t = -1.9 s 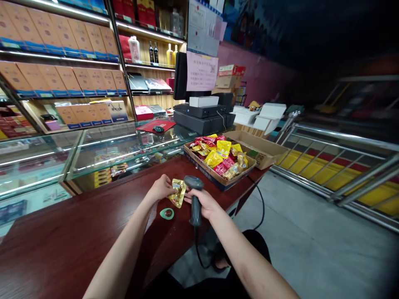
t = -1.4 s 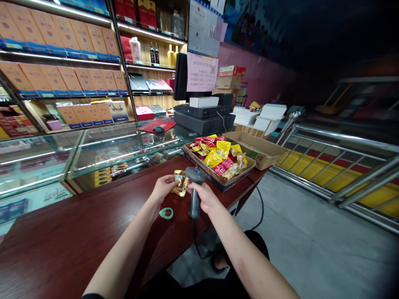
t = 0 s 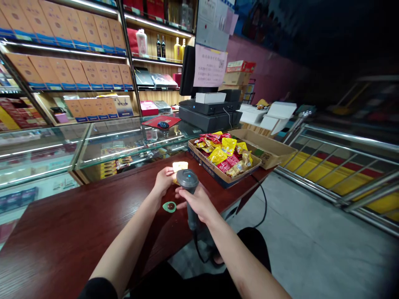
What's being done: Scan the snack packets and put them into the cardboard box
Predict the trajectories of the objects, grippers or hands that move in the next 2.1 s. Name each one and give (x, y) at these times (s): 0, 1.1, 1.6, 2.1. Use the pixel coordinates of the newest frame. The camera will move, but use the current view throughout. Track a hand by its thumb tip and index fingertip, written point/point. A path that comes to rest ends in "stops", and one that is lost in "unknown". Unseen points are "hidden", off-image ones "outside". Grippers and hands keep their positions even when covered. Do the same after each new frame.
gray handheld barcode scanner: (190, 193) (250, 132) (212, 176) (128, 274)
gold foil snack packet: (180, 169) (231, 132) hidden hidden
left hand: (180, 174)/(176, 170) (232, 128)/(227, 129) unknown
right hand: (180, 191)/(180, 190) (240, 128)/(240, 128) (222, 145)/(224, 120) (250, 134)/(248, 128)

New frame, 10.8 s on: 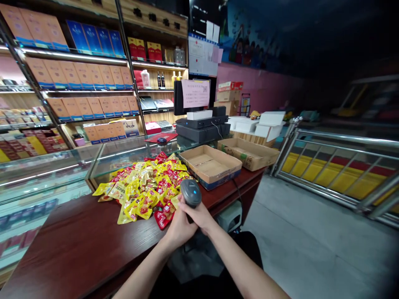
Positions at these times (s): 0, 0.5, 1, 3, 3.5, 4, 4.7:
gray handheld barcode scanner: (190, 199) (204, 195) (202, 186) hidden hidden (190, 178) (198, 159)
pale yellow snack packet: (177, 201) (188, 197) (178, 181) (181, 159) (179, 158) (180, 158) (179, 162)
left hand: (198, 218)/(195, 198) (192, 207)/(188, 197) (180, 173)/(179, 176) (179, 157)/(181, 158) (178, 157)/(178, 156) (178, 157)/(178, 156) (178, 159)/(178, 159)
right hand: (180, 205)/(179, 198) (194, 193)/(197, 196) (194, 185)/(196, 189) unknown

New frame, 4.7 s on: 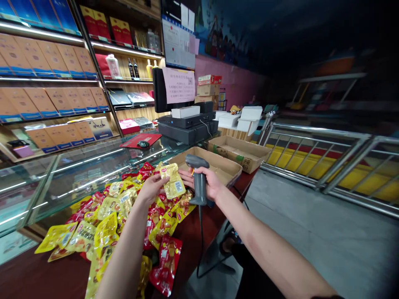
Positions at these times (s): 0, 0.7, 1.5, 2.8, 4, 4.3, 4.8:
gray handheld barcode scanner: (199, 176) (226, 154) (180, 184) (176, 176) (180, 207) stops
pale yellow snack packet: (173, 180) (201, 165) (203, 172) stops
bright yellow snack packet: hidden hidden hidden (155, 175) (168, 175) stops
left hand: (171, 177)/(170, 176) (202, 155)/(197, 154) (152, 178)/(151, 175) (154, 172)/(154, 170) (168, 176)/(165, 176) unknown
right hand: (195, 172)/(191, 170) (223, 150)/(221, 149) (174, 177)/(172, 177) (172, 171)/(167, 168) (173, 214)/(175, 214) stops

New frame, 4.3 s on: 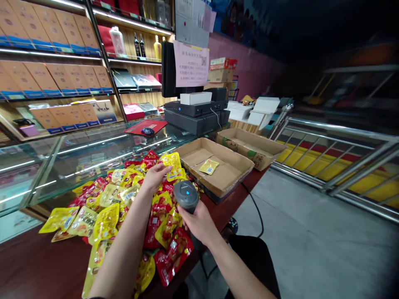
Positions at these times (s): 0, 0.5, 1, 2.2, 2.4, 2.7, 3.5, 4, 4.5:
gray handheld barcode scanner: (187, 201) (186, 201) (187, 201) (230, 148) (228, 153) (195, 171) (151, 189) (161, 190) (160, 193)
bright yellow snack packet: (174, 165) (174, 165) (175, 164) (207, 164) stops
gold foil snack packet: hidden hidden hidden hidden hidden hidden (128, 188) (142, 178) (143, 164)
right hand: (178, 208)/(182, 210) (177, 209)/(179, 210) (178, 208)/(179, 207) (223, 143)/(222, 143) (221, 149)/(220, 147) (187, 169)/(182, 165) (139, 187)/(139, 184) (147, 191)/(149, 193) (148, 200)/(148, 198)

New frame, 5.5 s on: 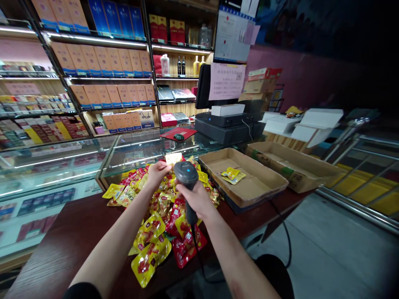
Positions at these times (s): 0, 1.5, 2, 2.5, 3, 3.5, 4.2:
gray handheld barcode scanner: (188, 183) (211, 186) (195, 208) (200, 183) (200, 171) (195, 177) (189, 193)
gold foil snack packet: (173, 159) (258, 184) stops
red snack packet: hidden (178, 216) (176, 211) (182, 175) (182, 162) (175, 173) (172, 165)
left hand: (172, 167)/(169, 167) (185, 178)/(183, 175) (177, 208)/(176, 202) (175, 174)/(179, 171) (174, 173)/(180, 173) (171, 169)/(169, 171) (172, 165)/(173, 166)
right hand: (179, 185)/(178, 184) (202, 183)/(200, 178) (186, 204)/(187, 201) (193, 179)/(193, 176) (197, 166)/(194, 163) (190, 173)/(187, 167) (178, 196)/(180, 195)

